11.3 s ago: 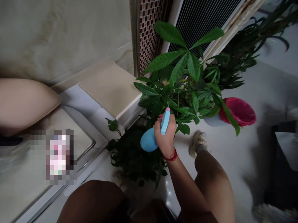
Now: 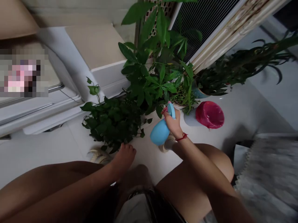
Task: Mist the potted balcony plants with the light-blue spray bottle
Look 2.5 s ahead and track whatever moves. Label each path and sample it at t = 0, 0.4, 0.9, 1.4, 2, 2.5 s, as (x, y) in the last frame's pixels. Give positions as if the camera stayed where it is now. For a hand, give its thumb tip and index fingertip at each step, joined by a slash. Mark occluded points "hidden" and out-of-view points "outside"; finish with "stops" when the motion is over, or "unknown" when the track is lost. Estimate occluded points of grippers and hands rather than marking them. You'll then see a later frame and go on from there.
left hand: (129, 156)/(132, 151) (133, 152)/(135, 148) (134, 141)/(134, 141) (132, 145)/(134, 143) (131, 142)/(133, 140) (129, 140)/(132, 139)
right hand: (164, 111)/(163, 112) (164, 116)/(162, 116) (160, 117)/(159, 116) (162, 120)/(162, 119) (161, 116)/(159, 116) (161, 114)/(159, 114)

